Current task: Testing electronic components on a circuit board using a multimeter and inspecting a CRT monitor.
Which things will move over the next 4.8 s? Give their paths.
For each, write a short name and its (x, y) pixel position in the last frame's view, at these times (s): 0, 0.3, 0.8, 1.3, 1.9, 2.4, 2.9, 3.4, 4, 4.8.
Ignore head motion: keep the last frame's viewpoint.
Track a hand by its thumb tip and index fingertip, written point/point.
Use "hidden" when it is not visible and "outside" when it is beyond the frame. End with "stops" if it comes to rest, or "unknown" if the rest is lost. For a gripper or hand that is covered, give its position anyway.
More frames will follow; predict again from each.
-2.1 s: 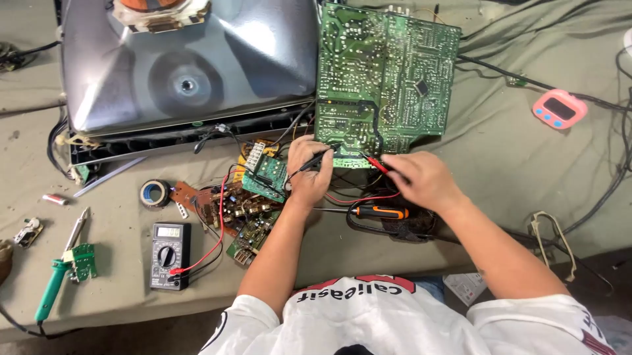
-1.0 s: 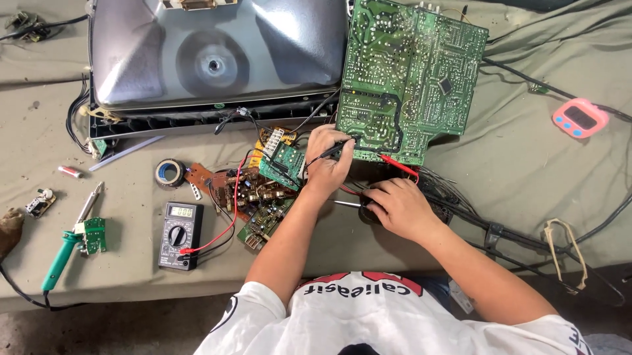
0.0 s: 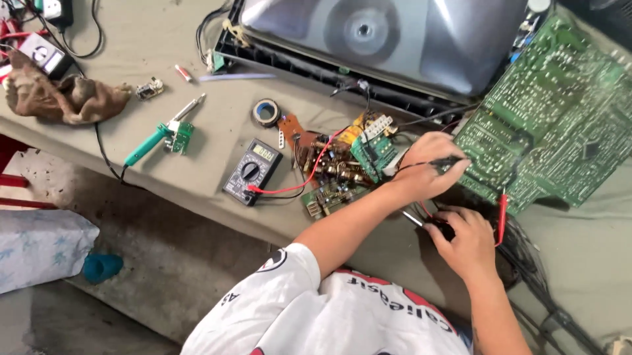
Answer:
right hand: (427, 226)/(438, 215) (440, 216)/(443, 216) (519, 227)/(525, 230) outside outside outside outside outside (468, 224)/(477, 209) (457, 238)/(466, 220)

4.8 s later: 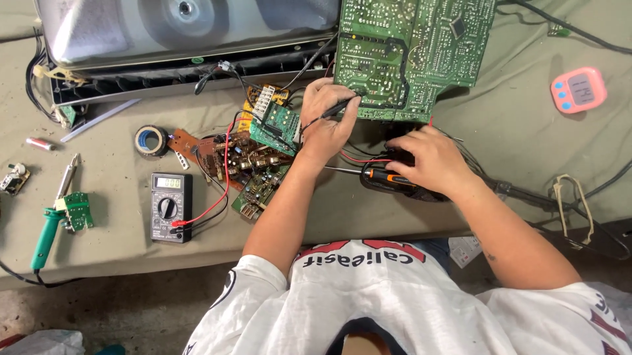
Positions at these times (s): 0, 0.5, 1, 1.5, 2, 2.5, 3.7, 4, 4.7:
black multimeter probe: (337, 107) (333, 107) (334, 107) (331, 106) (343, 106) (325, 100) (290, 223) (298, 241) hidden
thin yellow wire: hidden hidden hidden (431, 72) (377, 77) (367, 115) stops
left hand: (361, 98)/(356, 99) (353, 98)/(351, 101) (354, 98)/(351, 99) (350, 96)/(347, 94) (358, 97)/(353, 92) (342, 91)/(342, 90) (298, 218)/(295, 214) (300, 234)/(302, 226) (326, 226)/(320, 219)
right hand: (391, 166)/(391, 146) (450, 116)/(451, 120) outside/(595, 118) (437, 117)/(433, 105) (415, 142)/(414, 136) (372, 158)/(370, 156) (304, 184)/(298, 177) (279, 188)/(269, 186) (243, 236)/(272, 205)

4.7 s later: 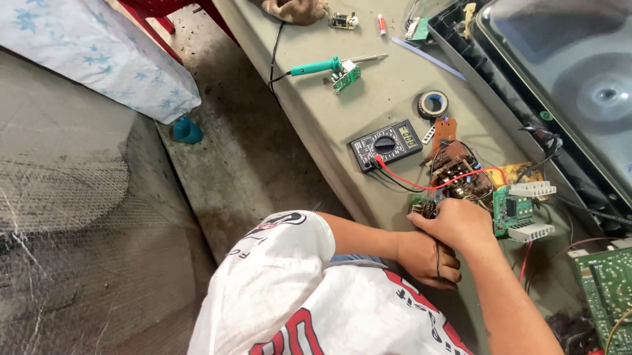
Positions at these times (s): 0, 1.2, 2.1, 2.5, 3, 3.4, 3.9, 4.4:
black multimeter probe: hidden (449, 280) (453, 274) (441, 225) (436, 177) (441, 177) (425, 155) (401, 146)
small green circuit board with white connectors: (515, 210) (515, 210) (515, 210) (515, 209) (538, 209) (546, 212) (543, 210) (555, 216)
left hand: (452, 287)/(453, 278) (456, 282)/(457, 275) (464, 282)/(460, 272) (459, 233)/(457, 229) (447, 192)/(441, 186) (447, 193)/(441, 194) (431, 157)/(427, 161) (409, 146)/(407, 152)
right hand: (409, 218)/(443, 230) (414, 212)/(422, 201) (529, 221)/(533, 217) (495, 235)/(516, 225) (519, 234)/(542, 228) (524, 239)/(543, 232) (521, 238)/(538, 230) (471, 218)/(494, 198)

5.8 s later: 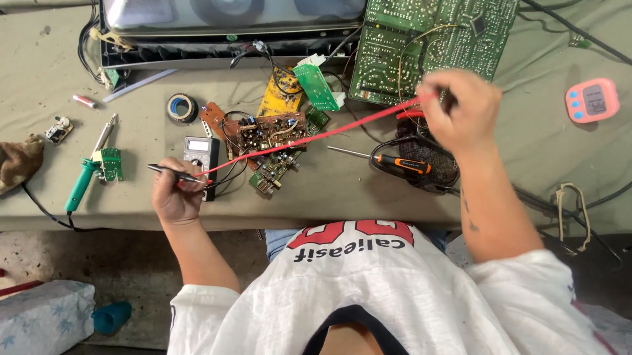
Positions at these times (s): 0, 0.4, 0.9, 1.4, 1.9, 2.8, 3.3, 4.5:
red multimeter probe: (415, 112) (455, 133) (487, 102) (432, 97) (388, 134) (402, 148) (408, 131) (445, 118)
black multimeter probe: (174, 173) (140, 172) (154, 164) (210, 151) (303, 128) (331, 114) (335, 129) (328, 118)
left hand: (171, 171)/(180, 175) (125, 169)/(139, 168) (142, 159)/(155, 168) (222, 140)/(224, 145) (318, 123)/(318, 118) (351, 110)/(354, 106) (351, 127)/(353, 124) (346, 109)/(350, 107)
right hand: (430, 83)/(423, 89) (418, 150)/(417, 144) (497, 106)/(500, 105) (473, 99)/(456, 89) (410, 111)/(384, 108) (383, 132)/(379, 135) (441, 105)/(401, 112) (416, 132)/(427, 119)

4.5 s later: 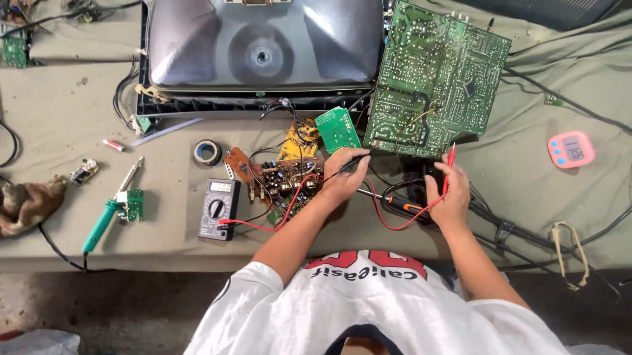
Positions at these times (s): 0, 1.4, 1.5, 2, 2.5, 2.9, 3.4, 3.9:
red multimeter probe: (449, 164) (451, 164) (449, 165) (455, 164) (390, 155) (397, 147) (403, 151) (400, 151)
black multimeter probe: (351, 164) (358, 169) (357, 169) (357, 174) (366, 153) (367, 158) (358, 149) (354, 144)
left hand: (367, 156)/(370, 154) (371, 165)/(372, 161) (372, 166)/(373, 162) (373, 169)/(375, 166) (378, 140)/(381, 140) (381, 145)/(382, 144) (373, 139)/(371, 139) (375, 137)/(369, 135)
right hand: (427, 176)/(436, 165) (432, 174)/(436, 165) (431, 174)/(435, 166) (435, 172)/(439, 167) (386, 171)/(379, 165) (398, 163)/(392, 149) stops

